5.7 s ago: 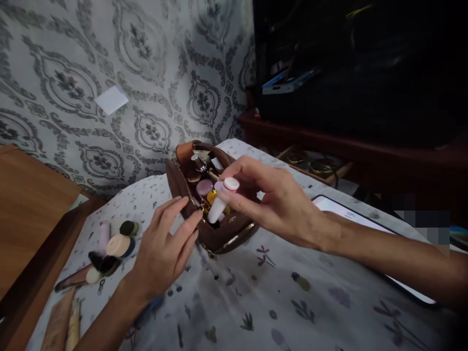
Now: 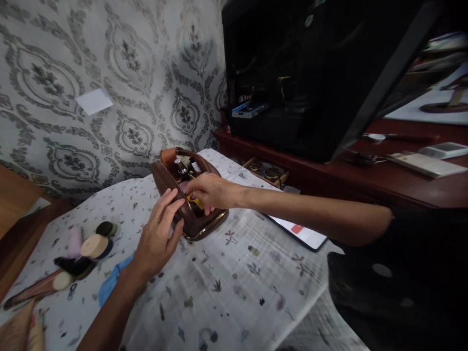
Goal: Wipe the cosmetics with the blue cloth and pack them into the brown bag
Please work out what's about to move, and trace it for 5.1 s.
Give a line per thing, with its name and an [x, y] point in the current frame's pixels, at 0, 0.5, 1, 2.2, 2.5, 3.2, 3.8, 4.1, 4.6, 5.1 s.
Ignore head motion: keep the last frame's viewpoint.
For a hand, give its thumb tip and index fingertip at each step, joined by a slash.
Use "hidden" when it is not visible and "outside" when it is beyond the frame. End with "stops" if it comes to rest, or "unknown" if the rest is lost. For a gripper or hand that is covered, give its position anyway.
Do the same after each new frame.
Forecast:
blue cloth: [113, 280] [113, 280] [113, 280] [121, 284] [97, 306] [102, 300] [106, 299] [106, 299] [108, 297] [111, 295]
black tube with silver cap: [65, 264] [65, 264] [65, 264] [65, 264] [65, 264] [59, 265] [59, 270] [54, 273] [61, 266] [104, 275]
left hand: [181, 220]/[186, 200] [181, 222]/[185, 200] [176, 226]/[181, 202] [136, 287]/[135, 269] [111, 285]/[117, 269] [89, 265]/[73, 255] [78, 269]/[81, 264] [55, 274]/[75, 270] [64, 277]/[71, 267] [74, 283]/[86, 265]

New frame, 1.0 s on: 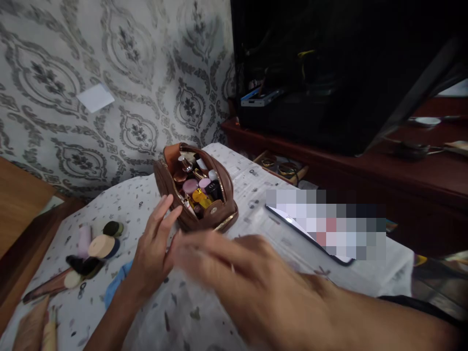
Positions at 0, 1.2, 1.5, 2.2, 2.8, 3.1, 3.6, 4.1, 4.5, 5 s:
blue cloth: [117, 285] [124, 290] [98, 315] [106, 306] [109, 305] [109, 305] [112, 302] [115, 301] [115, 301] [121, 283]
black tube with silver cap: [75, 263] [75, 263] [75, 263] [69, 265] [68, 270] [64, 273] [70, 266] [108, 279] [124, 261] [135, 267]
left hand: [178, 232]/[183, 207] [140, 292]/[140, 273] [114, 292]/[120, 274] [97, 265]/[82, 255] [86, 270]/[88, 264] [64, 275]/[83, 270] [73, 278]/[80, 268] [78, 289]/[91, 269] [99, 279]/[96, 263] [123, 285]/[129, 265]

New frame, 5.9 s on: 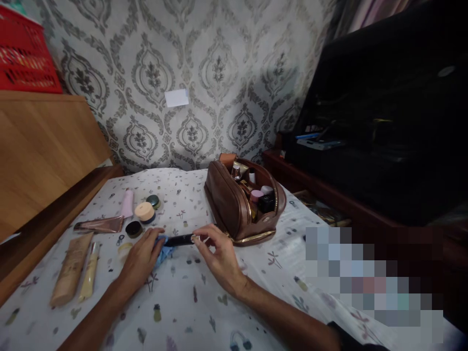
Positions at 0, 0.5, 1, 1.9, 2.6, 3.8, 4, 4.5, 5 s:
blue cloth: [164, 251] [183, 246] [175, 241] [187, 247] [177, 237] [165, 236] stops
black tube with silver cap: [179, 240] [189, 246] [180, 243] [193, 246] [188, 237] [183, 232] [182, 234] [182, 234] [185, 236]
left hand: [164, 237]/[166, 233] [183, 252]/[187, 236] [175, 249]/[176, 235] [187, 255]/[189, 234] [178, 246]/[178, 226] [169, 239]/[164, 220] [167, 238]/[169, 235] [166, 234]/[163, 247] [168, 234]/[164, 248]
right hand: [196, 237]/[191, 236] [189, 247]/[184, 246] [189, 243]/[190, 241] [188, 246]/[197, 250] [192, 237]/[195, 235] [202, 226]/[202, 226] [201, 225]/[202, 230] [198, 231]/[198, 219] [209, 219]/[199, 227]

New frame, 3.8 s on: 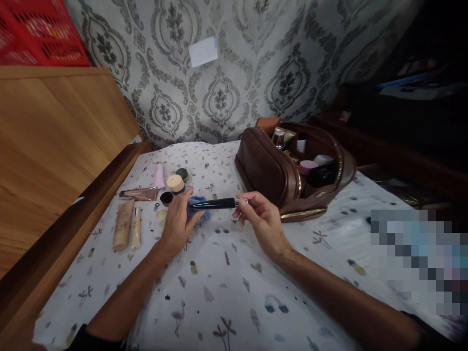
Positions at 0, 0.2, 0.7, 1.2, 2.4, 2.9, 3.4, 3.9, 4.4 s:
black tube with silver cap: [216, 204] [216, 206] [215, 206] [219, 208] [364, 233] [350, 242] [338, 249] [254, 233] [212, 224]
left hand: [202, 210]/[195, 192] [200, 209]/[201, 207] [199, 205]/[196, 217] [201, 206]/[197, 218] [289, 192]/[296, 181] [283, 187]/[315, 175] [279, 216]/[298, 195] [240, 237]/[241, 221] [206, 229]/[203, 221]
right hand: [239, 198]/[238, 200] [237, 198]/[237, 203] [234, 204]/[232, 192] [247, 192]/[233, 200] outside/[416, 254] unknown

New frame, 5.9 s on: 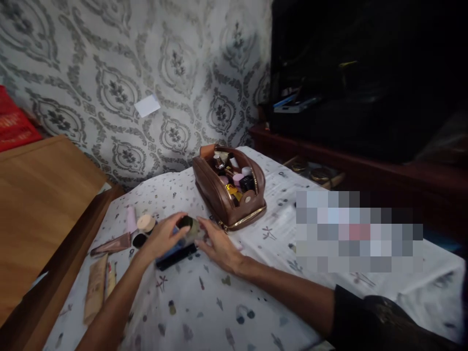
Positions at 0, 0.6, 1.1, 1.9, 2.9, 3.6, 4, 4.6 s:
blue cloth: [168, 253] [175, 240] [206, 229] [193, 231] [148, 216] [162, 249] [164, 252] [168, 247]
jar with dark green lid: [187, 228] [196, 232] [197, 231] [200, 229] [189, 228] [178, 231] stops
navy jar with peach lid: [146, 224] [146, 224] [146, 224] [146, 224] [152, 224] [183, 248] [188, 246] [194, 239]
left hand: [187, 225]/[188, 215] [175, 239]/[175, 236] [203, 236]/[206, 221] [193, 216]/[193, 224] [152, 218]/[148, 210] [171, 233]/[173, 238] [169, 224]/[183, 237] [167, 238]/[180, 233]
right hand: [197, 241]/[193, 220] [195, 243]/[196, 221] [198, 239]/[194, 230] [195, 241]/[193, 220] [191, 231]/[189, 217] [186, 259]/[175, 238] [176, 268]/[178, 231] [183, 253]/[186, 234]

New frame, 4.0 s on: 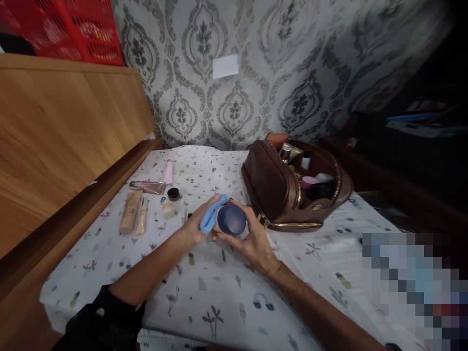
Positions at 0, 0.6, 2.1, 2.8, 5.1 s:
blue cloth: [212, 214] [223, 211] [218, 214] [219, 213] hidden
navy jar with peach lid: [230, 219] [237, 216] [234, 221] [233, 226] [291, 128]
left hand: [222, 191]/[228, 209] [223, 202]/[230, 204] [232, 208]/[228, 214] [228, 210]/[233, 210] [269, 182]/[299, 174]
right hand: [218, 232]/[228, 201] [225, 223]/[232, 208] [222, 226]/[231, 206] [235, 205]/[224, 220] [284, 126]/[294, 124]

